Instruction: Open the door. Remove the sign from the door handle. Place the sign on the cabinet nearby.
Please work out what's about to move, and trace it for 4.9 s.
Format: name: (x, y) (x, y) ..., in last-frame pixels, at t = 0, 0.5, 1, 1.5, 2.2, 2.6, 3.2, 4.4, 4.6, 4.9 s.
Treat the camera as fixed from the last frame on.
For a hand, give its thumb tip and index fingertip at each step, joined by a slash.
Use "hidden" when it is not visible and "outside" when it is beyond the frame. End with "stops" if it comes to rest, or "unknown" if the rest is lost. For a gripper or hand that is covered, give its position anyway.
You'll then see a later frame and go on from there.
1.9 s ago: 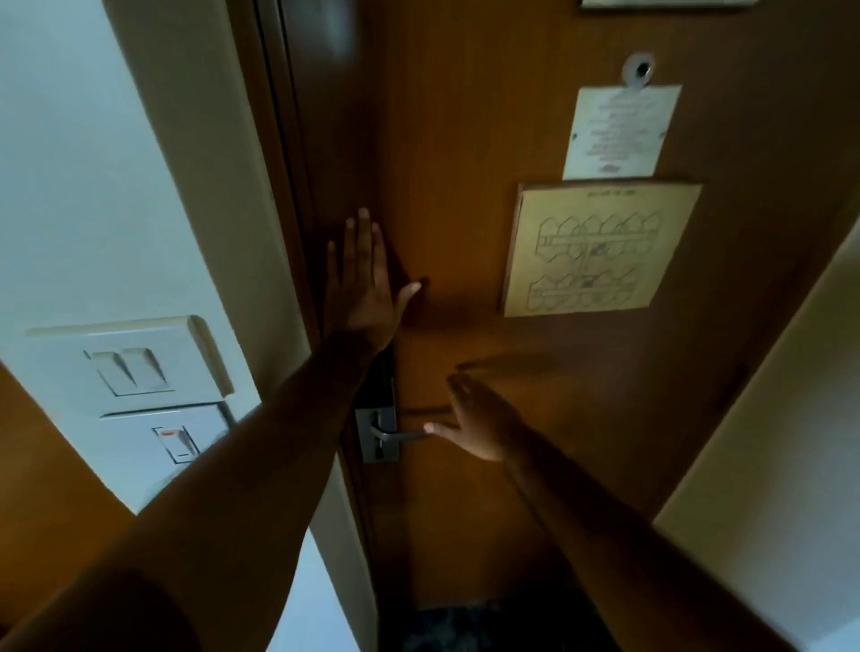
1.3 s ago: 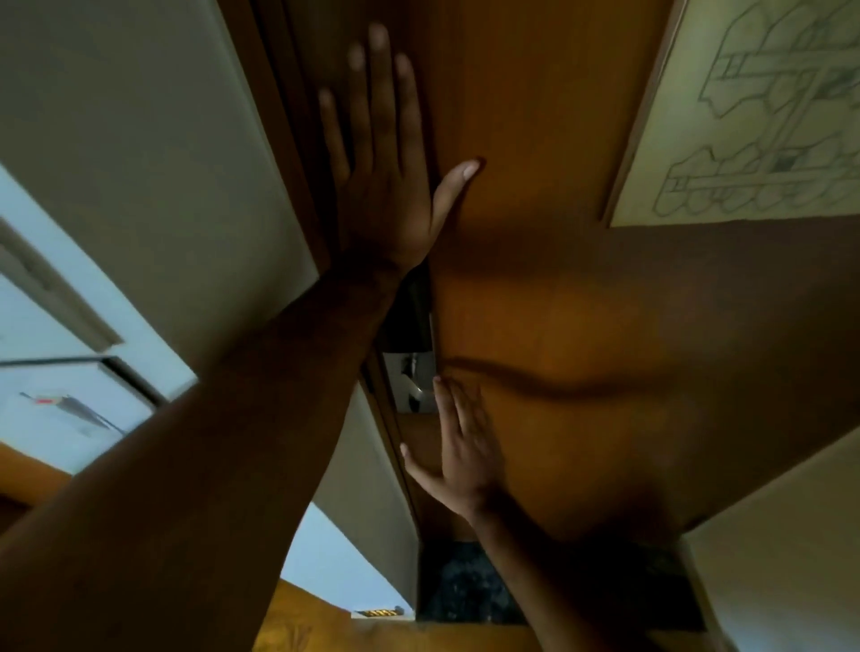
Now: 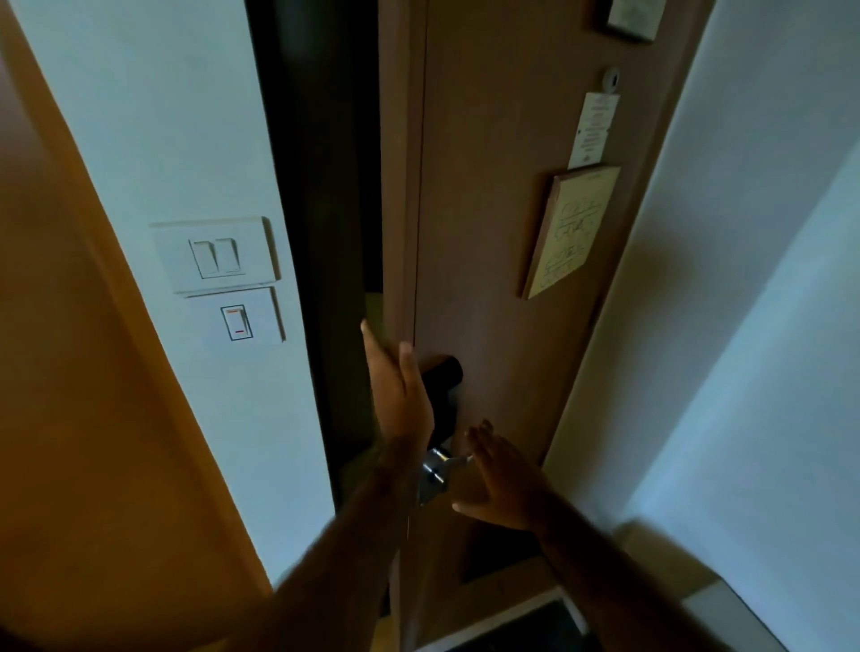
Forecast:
brown wooden door: (531, 296) (598, 324) (683, 320) (724, 320) (760, 311) outside stops
white do-not-disturb door hanger sign: hidden (457, 501) (457, 501) (569, 550) (568, 483) (584, 357) (776, 382) outside outside outside
left hand: (403, 343)/(361, 324) (501, 473)/(457, 444) (612, 531)/(546, 482) (546, 538)/(536, 521) (547, 461)/(550, 469) (541, 375)/(546, 363) (465, 262)/(431, 268) outside (773, 601)/(769, 592) outside
right hand: (454, 500)/(472, 425) (545, 454)/(572, 362) (662, 441)/(650, 367) (732, 457)/(721, 379) (727, 458)/(714, 381) (641, 453)/(623, 383) (743, 359)/(716, 348) outside outside outside

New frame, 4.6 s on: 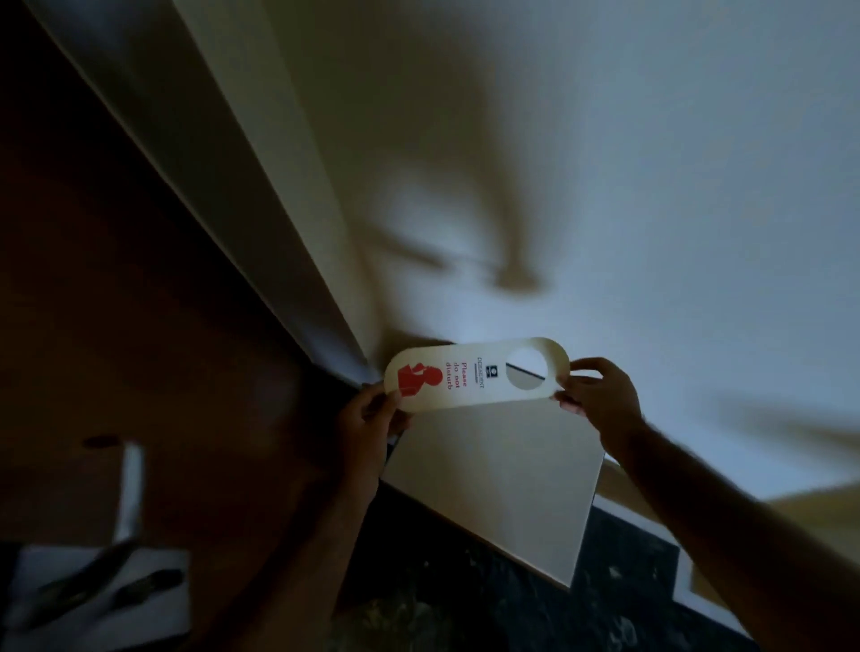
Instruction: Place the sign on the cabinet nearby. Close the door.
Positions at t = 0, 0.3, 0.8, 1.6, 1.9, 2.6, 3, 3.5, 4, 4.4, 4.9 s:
brown wooden door: (87, 269) (87, 269) (87, 269) (87, 269) (87, 269) (87, 269) (87, 269) outside outside outside outside
white do-not-disturb door hanger sign: (476, 374) (497, 441) (496, 463) (517, 523) hidden hidden hidden hidden hidden hidden hidden
left hand: (398, 397)/(398, 387) (439, 453)/(433, 446) (445, 474)/(431, 466) (399, 108)/(305, 35) unknown
right hand: (560, 383)/(567, 376) (554, 449)/(563, 442) (535, 476)/(556, 458) (484, 89)/outside unknown

